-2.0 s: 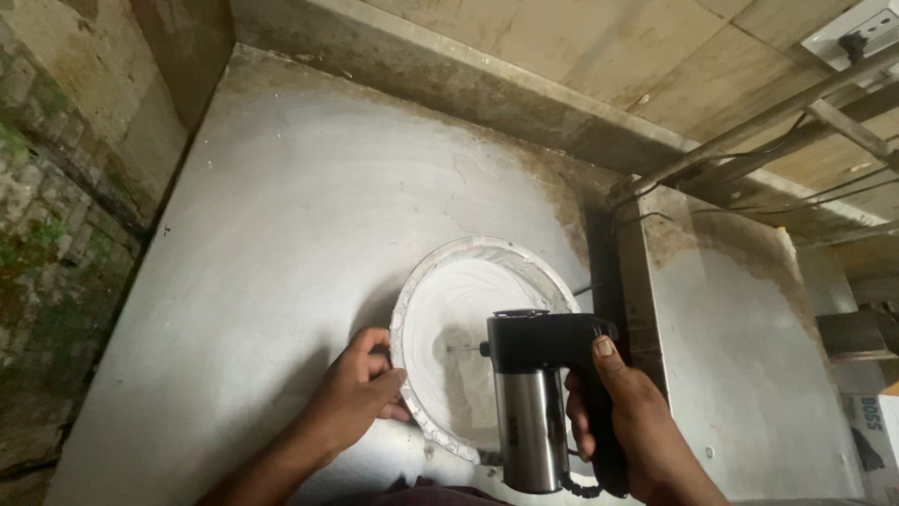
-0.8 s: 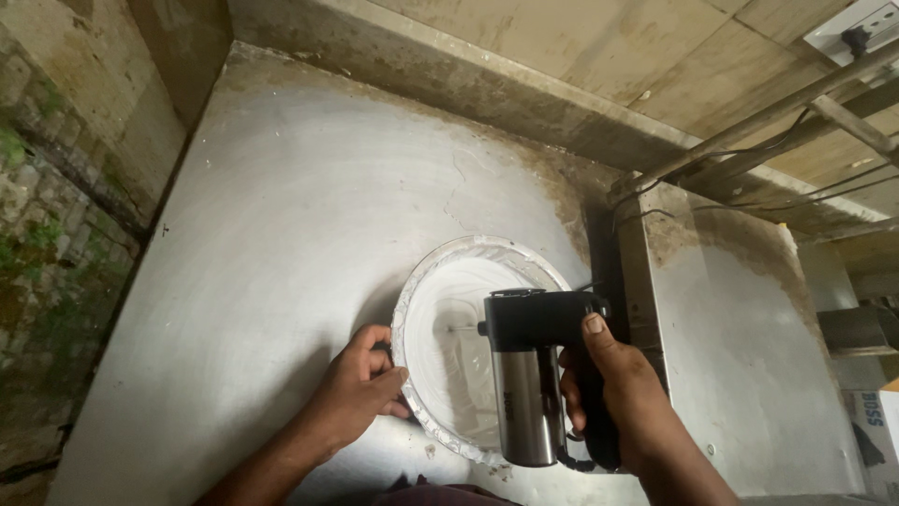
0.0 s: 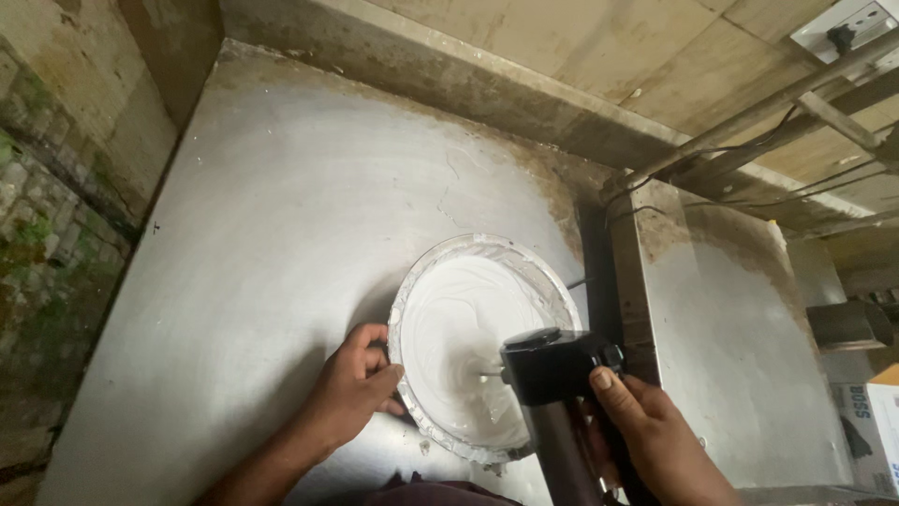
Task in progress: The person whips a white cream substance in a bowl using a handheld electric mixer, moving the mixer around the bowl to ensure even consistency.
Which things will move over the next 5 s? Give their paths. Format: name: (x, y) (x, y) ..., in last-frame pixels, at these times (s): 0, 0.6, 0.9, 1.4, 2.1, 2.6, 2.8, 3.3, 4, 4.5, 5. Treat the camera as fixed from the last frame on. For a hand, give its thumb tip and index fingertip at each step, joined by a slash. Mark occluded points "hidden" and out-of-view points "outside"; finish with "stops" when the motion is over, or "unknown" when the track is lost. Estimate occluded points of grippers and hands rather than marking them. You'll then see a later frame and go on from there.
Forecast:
black and steel electric hand mixer: (565, 408) (572, 365) (565, 363) (568, 363) (579, 374) (580, 383) (583, 387) (587, 404) (569, 422) (546, 404) (537, 368)
right hand: (596, 363)/(585, 415) (610, 321)/(593, 370) (599, 314)/(584, 362) (600, 314)/(586, 361) (613, 319)/(597, 373) (616, 328)/(599, 383) (619, 333)/(601, 390) (629, 351)/(609, 404) (621, 361)/(598, 431) (609, 342)/(575, 405) (603, 316)/(565, 372)

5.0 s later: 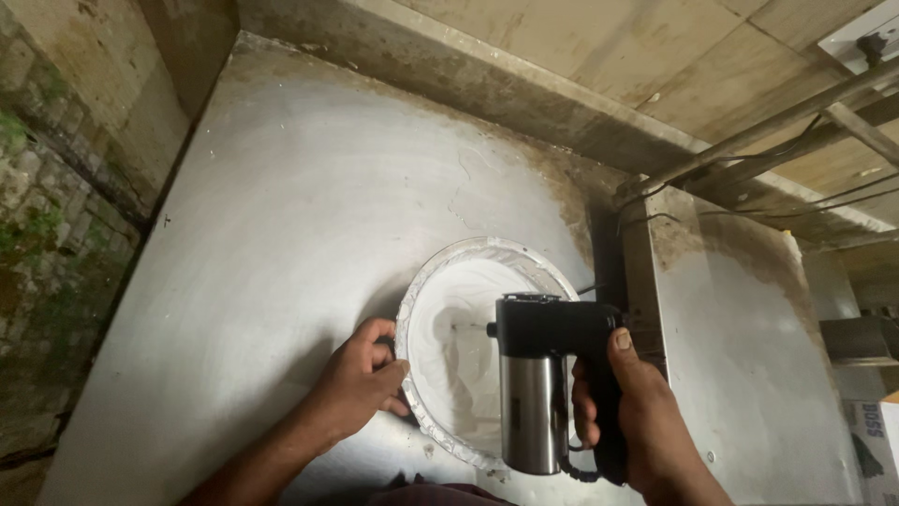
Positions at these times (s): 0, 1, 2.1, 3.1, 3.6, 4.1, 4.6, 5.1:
black and steel electric hand mixer: (551, 371) (596, 344) (584, 356) (569, 383) (606, 412) (580, 363) (563, 397) (587, 387)
right hand: (621, 322)/(579, 377) (667, 304)/(621, 347) (648, 313)/(609, 357) (613, 313)/(590, 376) (622, 342)/(624, 407) (627, 313)/(597, 363) (610, 341)/(587, 403) (618, 343)/(603, 390)

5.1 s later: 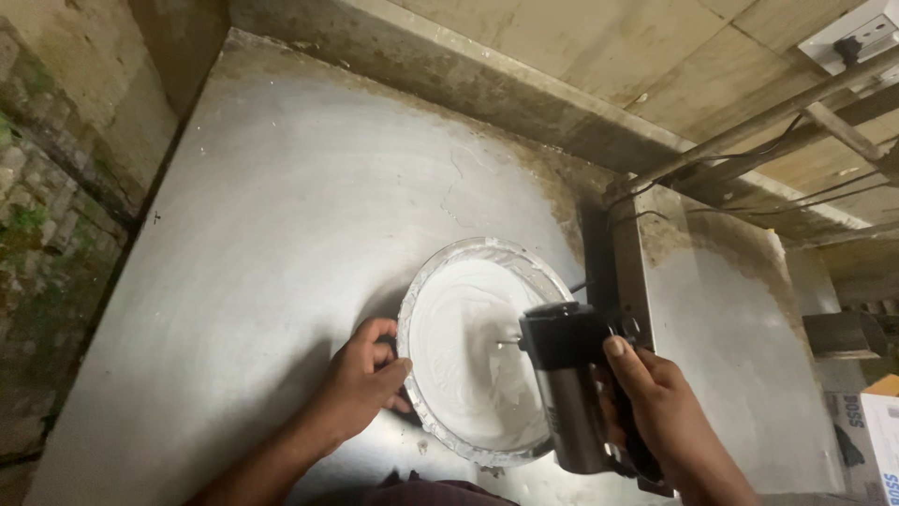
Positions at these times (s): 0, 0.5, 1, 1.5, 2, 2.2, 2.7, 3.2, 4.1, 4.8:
black and steel electric hand mixer: (582, 378) (560, 370) (563, 385) (590, 401) (587, 432) (568, 431) (552, 395) (552, 375) (570, 378) (556, 389)
right hand: (611, 334)/(597, 381) (602, 319)/(572, 373) (599, 339)/(577, 390) (627, 355)/(610, 407) (633, 382)/(612, 436) (614, 383)/(592, 433) (610, 338)/(574, 399) (637, 337)/(583, 374) (662, 349)/(600, 373) (611, 331)/(578, 390)

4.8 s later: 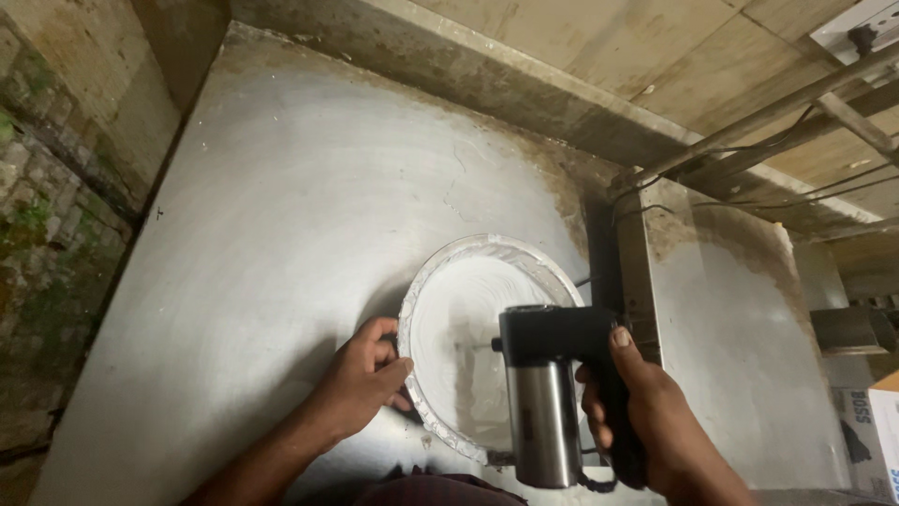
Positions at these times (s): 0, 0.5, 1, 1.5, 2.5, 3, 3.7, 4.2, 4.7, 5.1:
black and steel electric hand mixer: (560, 382) (589, 368) (567, 346) (555, 372) (591, 418) (592, 400) (596, 413) (567, 409) (562, 384) (586, 383)
right hand: (618, 324)/(582, 384) (632, 318)/(604, 370) (626, 293)/(586, 344) (603, 317)/(575, 378) (622, 375)/(616, 424) (626, 365)/(611, 417) (642, 358)/(627, 417) (631, 350)/(593, 411) (656, 348)/(595, 380) (693, 374)/(625, 387)

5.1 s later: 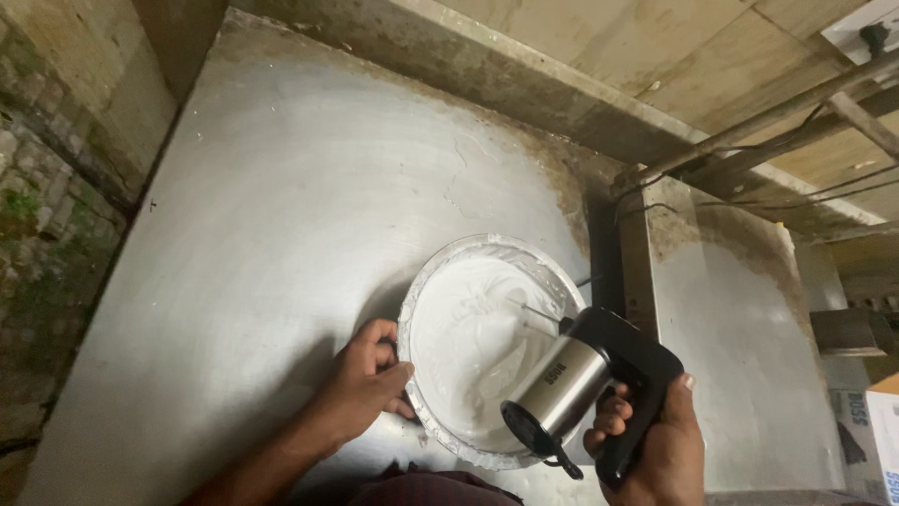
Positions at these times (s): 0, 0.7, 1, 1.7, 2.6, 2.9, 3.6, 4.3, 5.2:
black and steel electric hand mixer: (587, 385) (559, 372) (559, 375) (562, 390) (562, 399) (555, 379) (601, 382) (590, 428) (577, 421)
right hand: (695, 378)/(626, 390) (650, 333)/(589, 370) (650, 330)/(590, 371) (638, 334)/(588, 392) (632, 342)/(589, 399) (637, 329)/(582, 379) (685, 345)/(627, 380) (635, 377)/(619, 440) (644, 368)/(605, 417)

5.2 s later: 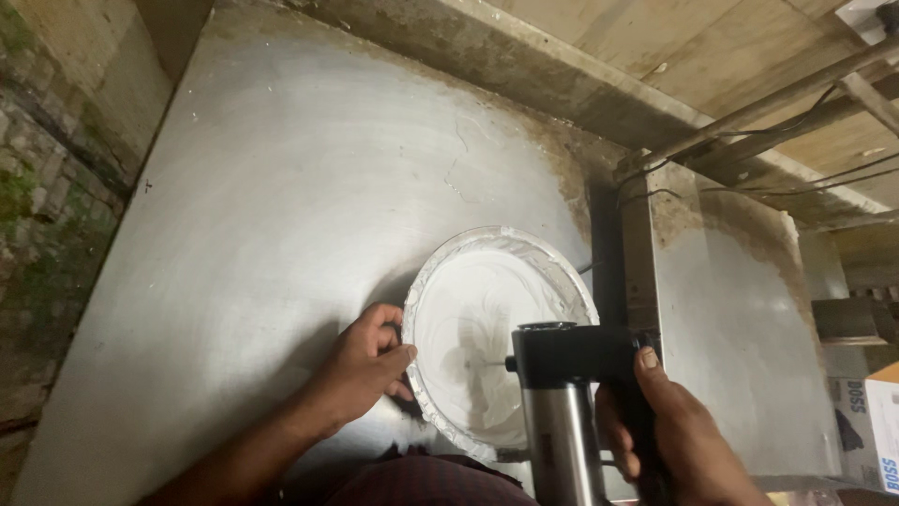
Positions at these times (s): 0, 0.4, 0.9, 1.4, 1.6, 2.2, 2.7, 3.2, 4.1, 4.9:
black and steel electric hand mixer: (576, 403) (596, 417) (583, 383) (589, 358) (583, 352) (568, 351) (564, 365) (564, 384) stops
right hand: (645, 350)/(604, 400) (634, 368)/(632, 417) (618, 355)/(604, 396) (645, 311)/(603, 359) (638, 305)/(599, 355) (626, 300)/(583, 352) (619, 314)/(581, 369) (615, 336)/(586, 390) (632, 335)/(585, 390) (646, 336)/(596, 403)

